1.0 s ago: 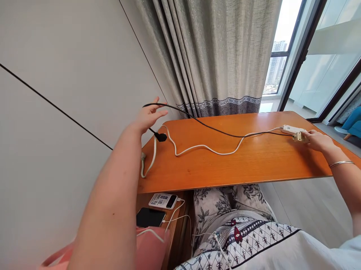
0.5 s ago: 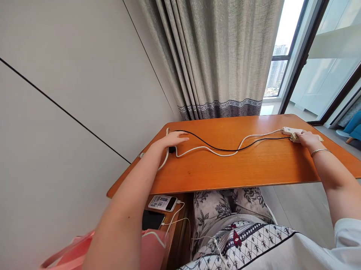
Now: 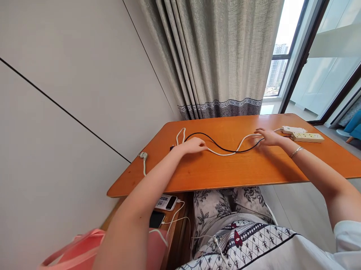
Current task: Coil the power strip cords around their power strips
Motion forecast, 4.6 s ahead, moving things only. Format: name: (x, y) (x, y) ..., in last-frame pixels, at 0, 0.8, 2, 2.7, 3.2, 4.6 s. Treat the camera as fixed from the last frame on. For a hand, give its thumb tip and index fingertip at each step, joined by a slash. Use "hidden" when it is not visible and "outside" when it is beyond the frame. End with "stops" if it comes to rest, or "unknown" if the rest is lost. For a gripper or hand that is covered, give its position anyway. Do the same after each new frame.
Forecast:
cream power strip with black cord: (307, 137) (306, 137) (268, 149) (268, 151) (255, 152) (240, 158)
white power strip with white cord: (293, 130) (291, 130) (254, 140) (252, 141) (243, 142) (222, 149)
left hand: (207, 148)/(204, 152) (217, 139)/(219, 139) (238, 145)/(236, 147) (249, 139)/(245, 144) (229, 137)/(226, 142) (201, 127)/(205, 136)
right hand: (260, 142)/(253, 133) (231, 125)/(236, 125) (238, 18)/(239, 42) (240, 26)/(246, 45) (246, 66)/(252, 78) (267, 121)/(271, 123)

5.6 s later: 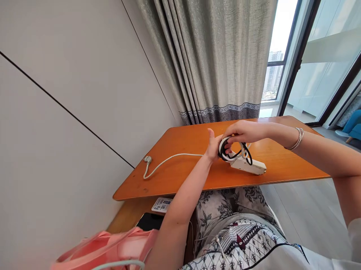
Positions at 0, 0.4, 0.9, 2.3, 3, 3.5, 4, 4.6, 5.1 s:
left hand: (207, 125)/(230, 142) (216, 140)/(231, 140) (237, 144)/(234, 148) (233, 146)/(226, 137) (239, 149)/(238, 150) (234, 135)/(236, 141) (234, 140)/(231, 135) (239, 159)/(237, 136) (234, 150)/(238, 135)
right hand: (227, 142)/(226, 147) (227, 121)/(231, 123) (223, 126)/(227, 118) (235, 141)/(237, 130) (231, 138)/(236, 136) (236, 138)/(232, 133) (234, 131)/(233, 132) (233, 131)/(235, 134) (231, 128)/(238, 135)

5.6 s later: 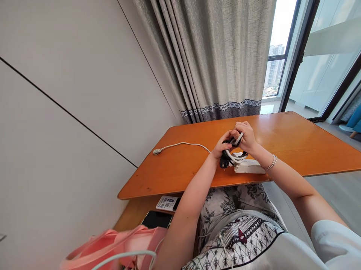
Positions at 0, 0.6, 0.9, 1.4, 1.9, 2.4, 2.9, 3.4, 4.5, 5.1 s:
cream power strip with black cord: (250, 167) (253, 168) (257, 167) (258, 162) (245, 152) (241, 157) (239, 161) (235, 166) (213, 180) (215, 166)
white power strip with white cord: (239, 156) (240, 158) (240, 152) (241, 145) (242, 139) (239, 145) (233, 153) (230, 158) (223, 161) (222, 162)
left hand: (233, 144)/(236, 135) (230, 148)/(236, 137) (232, 148)/(234, 139) (223, 153)/(236, 142) (197, 151)/(198, 141) (184, 149)/(185, 143) (188, 146)/(192, 143) (203, 121)/(202, 121) (192, 144)/(222, 129) (191, 141)/(221, 136)
right hand: (230, 128)/(235, 138) (231, 126)/(237, 134) (225, 128)/(237, 130) (229, 110)/(233, 117) (233, 96)/(238, 93) (228, 100)/(234, 98) (215, 109)/(220, 106) (212, 120)/(205, 112) (212, 108)/(207, 92) (223, 110)/(222, 99)

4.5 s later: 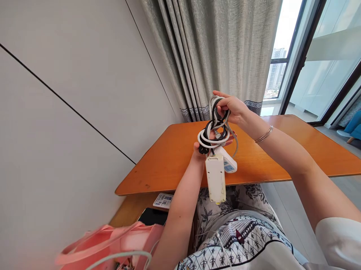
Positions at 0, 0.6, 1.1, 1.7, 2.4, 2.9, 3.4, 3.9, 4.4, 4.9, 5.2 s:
cream power strip with black cord: (216, 178) (216, 165) (216, 152) (204, 157) (181, 147) (167, 154) (163, 158) (165, 154) stops
white power strip with white cord: (227, 160) (224, 161) hidden hidden (173, 145) (164, 152) (155, 159) stops
left hand: (195, 143)/(224, 129) (193, 140)/(222, 136) (203, 149)/(213, 137) (204, 155)/(193, 146) (180, 144)/(165, 146) (170, 149)/(163, 146) (177, 153)/(176, 149) (222, 148)/(223, 143) (228, 150)/(228, 148) stops
right hand: (216, 108)/(211, 92) (225, 110)/(225, 99) (235, 110)/(240, 104) (219, 125)/(215, 124) (220, 146)/(219, 141) (224, 150)/(222, 148) (224, 151)/(222, 150) (227, 149)/(225, 148) (230, 151)/(228, 151) stops

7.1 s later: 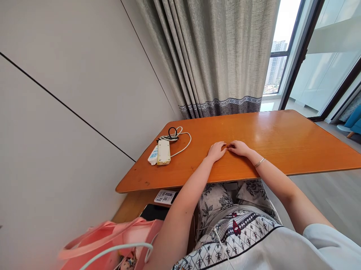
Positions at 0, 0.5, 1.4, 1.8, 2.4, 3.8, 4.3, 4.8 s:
cream power strip with black cord: (164, 152) (164, 152) hidden hidden (201, 156) (211, 154) stops
white power strip with white cord: (153, 155) (153, 155) (159, 154) (196, 148) (204, 147) stops
left hand: (226, 148)/(227, 144) (204, 142)/(205, 138) (183, 141)/(186, 140) (217, 138)/(221, 135) (226, 139)/(233, 133) (227, 138)/(229, 129) (228, 140)/(229, 135) (228, 139)/(228, 132)
right hand: (228, 148)/(227, 148) (228, 149)/(227, 148) (228, 149)/(227, 148) (227, 141)/(235, 123) (231, 143)/(233, 123) (229, 148)/(229, 131) (227, 146)/(232, 128) (232, 144)/(231, 132)

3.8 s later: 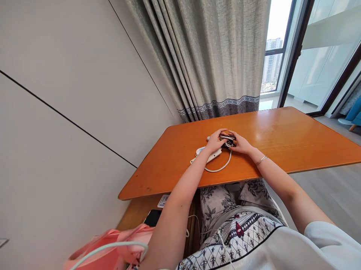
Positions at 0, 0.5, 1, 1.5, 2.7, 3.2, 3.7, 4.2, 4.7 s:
cream power strip with black cord: (210, 156) (210, 156) (210, 155) (210, 155) (199, 157) (200, 153) (220, 142) (210, 149) (218, 150)
white power strip with white cord: (201, 151) (201, 151) (200, 152) (200, 151) (206, 143) stops
left hand: (226, 140)/(227, 130) (227, 141)/(227, 136) (226, 140)/(226, 134) (222, 140)/(224, 136) (207, 133)/(205, 131) (208, 124)/(207, 127) (201, 107)/(202, 114) (194, 113)/(196, 121) (209, 119)/(209, 125)
right hand: (229, 149)/(227, 132) (227, 147)/(231, 128) (232, 145)/(229, 133) (239, 131)/(238, 130) (268, 127)/(268, 127) (262, 126)/(262, 124) (242, 130)/(240, 130) (272, 52)/(261, 74) (234, 22)/(226, 27)

